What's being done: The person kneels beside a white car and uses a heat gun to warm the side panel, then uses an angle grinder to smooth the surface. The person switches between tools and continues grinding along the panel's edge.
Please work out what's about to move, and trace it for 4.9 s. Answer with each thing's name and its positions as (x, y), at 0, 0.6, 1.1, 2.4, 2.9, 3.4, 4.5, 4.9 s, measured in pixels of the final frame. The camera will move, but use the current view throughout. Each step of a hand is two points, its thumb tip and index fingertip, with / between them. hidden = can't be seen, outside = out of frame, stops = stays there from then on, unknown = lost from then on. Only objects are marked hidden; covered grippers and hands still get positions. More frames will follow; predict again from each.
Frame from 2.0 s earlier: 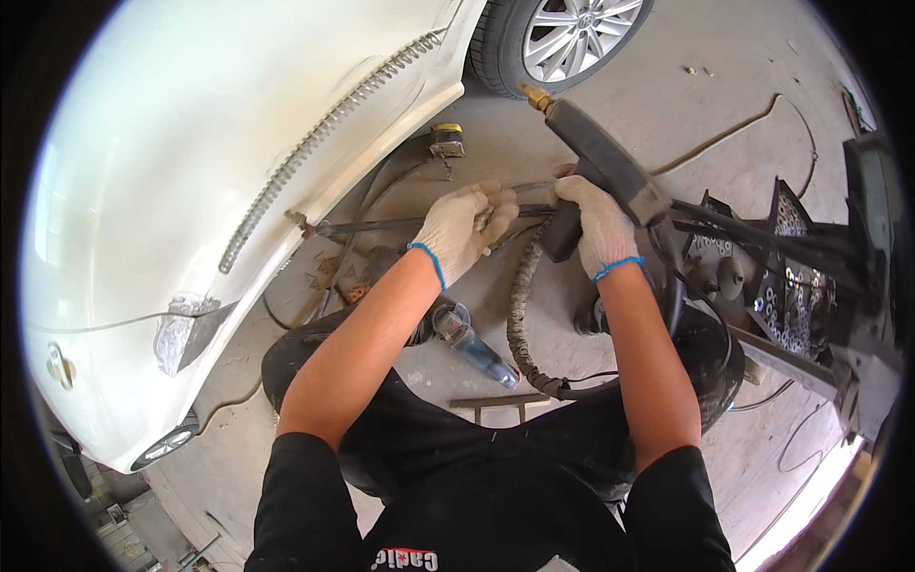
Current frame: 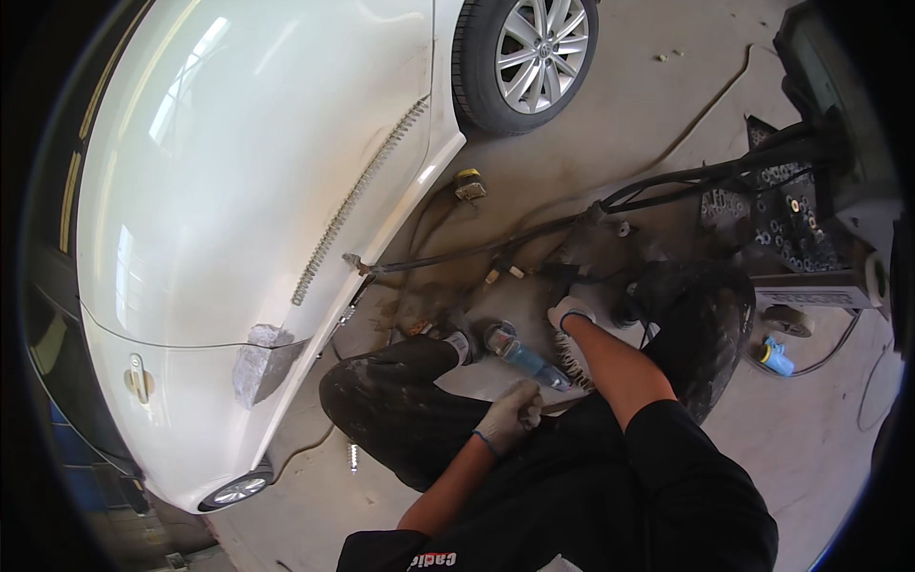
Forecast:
small metal wire piece: hidden (507, 363) (498, 376) (486, 376) (497, 361) (515, 375) (535, 366) (543, 362)
left hand: (530, 385)/(532, 392) (498, 368)/(490, 376) (478, 376)/(477, 380) (457, 348)/(478, 344) (480, 347)/(496, 349) (505, 349)/(519, 349) (534, 353)/(541, 349) (533, 355)/(539, 349)
right hand: (552, 307)/(565, 310) (525, 368)/(525, 361) (509, 383)/(508, 381) (496, 393)/(494, 374) (510, 394)/(503, 381) (515, 383)/(514, 370) (538, 368)/(533, 350) (537, 367)/(532, 350)

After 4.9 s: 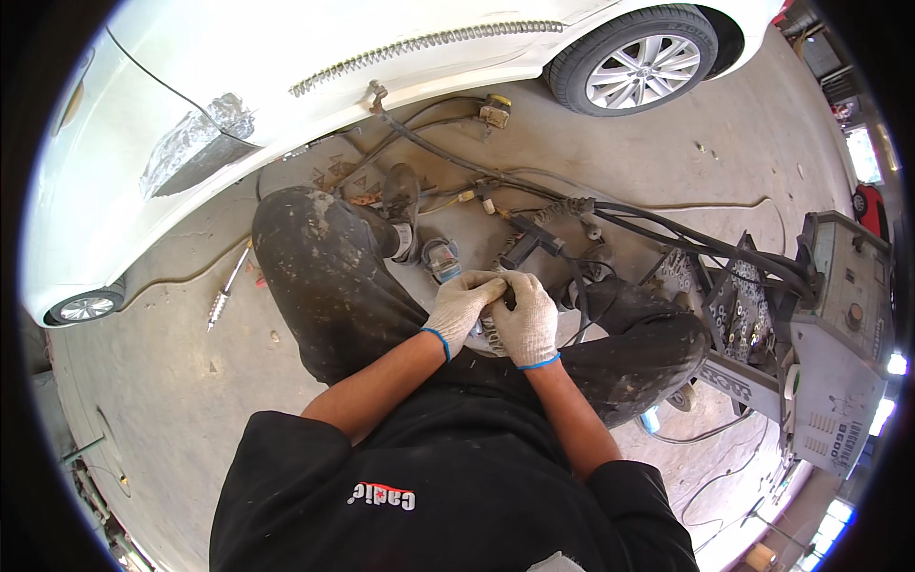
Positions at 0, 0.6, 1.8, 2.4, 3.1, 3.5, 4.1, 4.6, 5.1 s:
blue and grey angle grinder: (442, 260) (442, 260) (442, 260) (442, 260) (443, 288) (445, 284) (687, 148) (842, 247) (664, 189)
small metal wire piece: (506, 293) (488, 278) hidden hidden hidden hidden hidden hidden hidden
left hand: (498, 282)/(502, 280) (468, 251)/(485, 259) (459, 273)/(464, 278) (422, 192)/(430, 193) (457, 192)/(464, 178) (447, 199)/(453, 179) (462, 220)/(473, 198) (567, 291)/(558, 288) (564, 271)/(570, 219)
right hand: (501, 294)/(505, 276) (494, 283)/(500, 278) (701, 374)/(704, 367) (623, 398)/(627, 392) (450, 315)/(460, 303) (434, 283)/(438, 285) (669, 125)/(659, 97) (864, 179)/(836, 120) (666, 166)/(650, 148)

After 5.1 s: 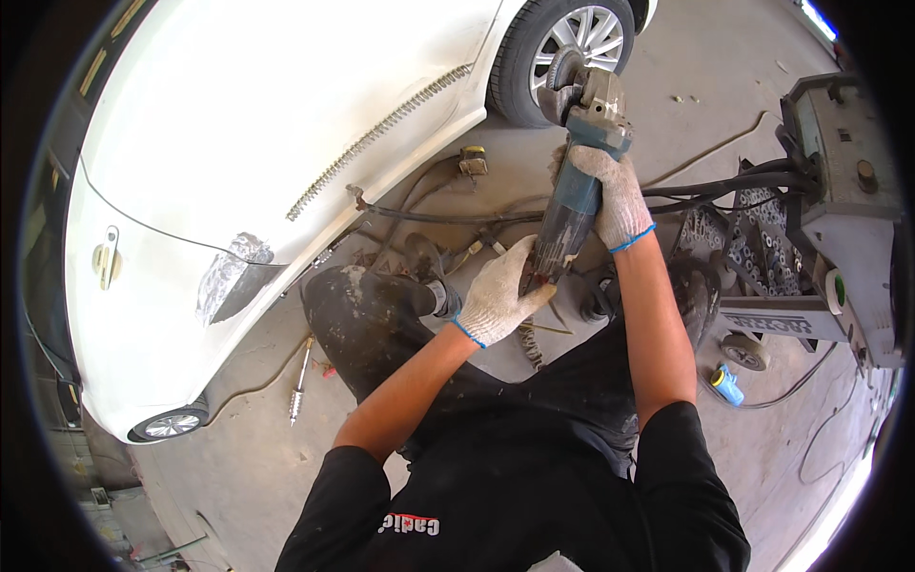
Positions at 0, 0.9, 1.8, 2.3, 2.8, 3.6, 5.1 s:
blue and grey angle grinder: (580, 174) (533, 102) (503, 84) (491, 76) stops
left hand: (547, 287)/(536, 239) (567, 179)/(545, 159) (558, 153)/(544, 121) (543, 151)/(520, 116) (540, 152)/(517, 116) (539, 143)/(513, 112) (536, 139)/(511, 115)
right hand: (576, 151)/(567, 141) (511, 125)/(512, 115) (502, 99)/(510, 80) (491, 89)/(496, 77) stops

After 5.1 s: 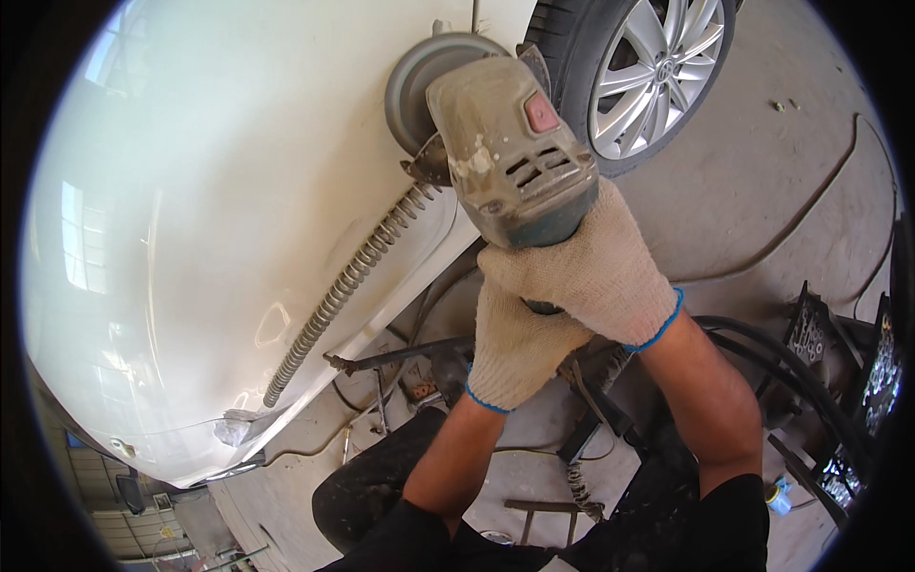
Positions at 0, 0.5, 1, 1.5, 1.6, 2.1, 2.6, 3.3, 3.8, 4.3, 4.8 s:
blue and grey angle grinder: (505, 150) (495, 161) (489, 165) (491, 161) (496, 165) (482, 179) (488, 181) (497, 150) (499, 153) (505, 141) (492, 182)
left hand: (597, 312)/(551, 249) (593, 318)/(553, 253) (583, 331)/(549, 268) (588, 335)/(554, 274) (589, 337)/(556, 278) (588, 336)/(548, 275) (588, 338)/(545, 279) (598, 323)/(546, 254) (595, 326)/(542, 254) (595, 323)/(537, 246) (584, 333)/(538, 272)
right hand: (487, 255)/(494, 182) (478, 264)/(493, 203) (470, 269)/(488, 210) (470, 269)/(488, 207) (472, 272)/(489, 213) (464, 273)/(479, 215) (467, 280)/(482, 218) (469, 259)/(483, 195) (474, 261)/(478, 194) (473, 254)/(481, 188) (467, 287)/(480, 217)

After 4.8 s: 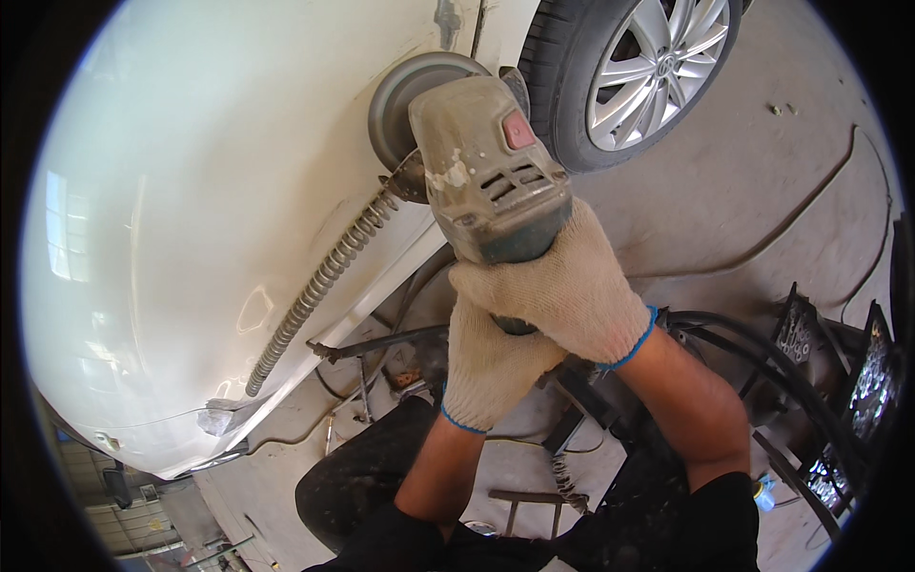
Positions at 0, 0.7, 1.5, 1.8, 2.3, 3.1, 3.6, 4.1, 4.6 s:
blue and grey angle grinder: (488, 167) (582, 140) (548, 139) (550, 132) (556, 136) (558, 133) (561, 130) (561, 135) (551, 141)
left hand: (576, 325)/(530, 261) (665, 311)/(666, 235) (659, 307)/(663, 242) (659, 313)/(660, 239) stops
right hand: (459, 274)/(474, 203) (567, 234)/(599, 152) (543, 224)/(580, 134) (547, 226)/(584, 136) (547, 226)/(584, 140) (536, 224)/(587, 144) (547, 225)/(587, 141) (547, 229)/(586, 142) (546, 235)/(582, 150)

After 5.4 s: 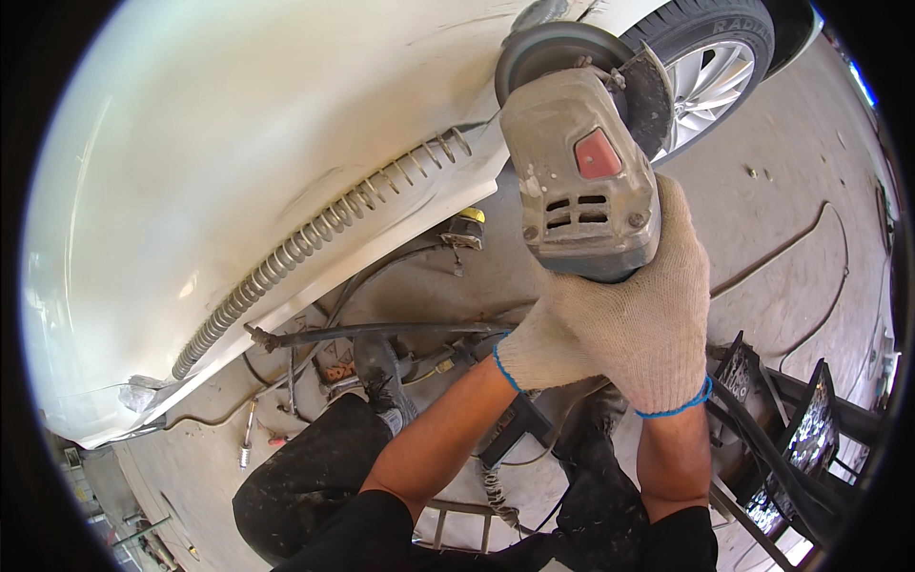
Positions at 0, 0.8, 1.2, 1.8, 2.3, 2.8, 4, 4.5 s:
blue and grey angle grinder: (582, 169) (574, 168) (577, 171) (571, 175) (560, 182) (561, 185) (557, 192) (562, 198)
left hand: (637, 351)/(646, 280) (630, 362)/(638, 288) (626, 364)/(639, 292) (622, 366)/(635, 293) unknown
right hand: (556, 259)/(614, 184) (549, 260)/(609, 187) (548, 261)/(603, 194) (544, 266)/(600, 194) (547, 269)/(595, 195) (549, 274)/(592, 201) (546, 277)/(588, 205) (546, 282)/(589, 206)

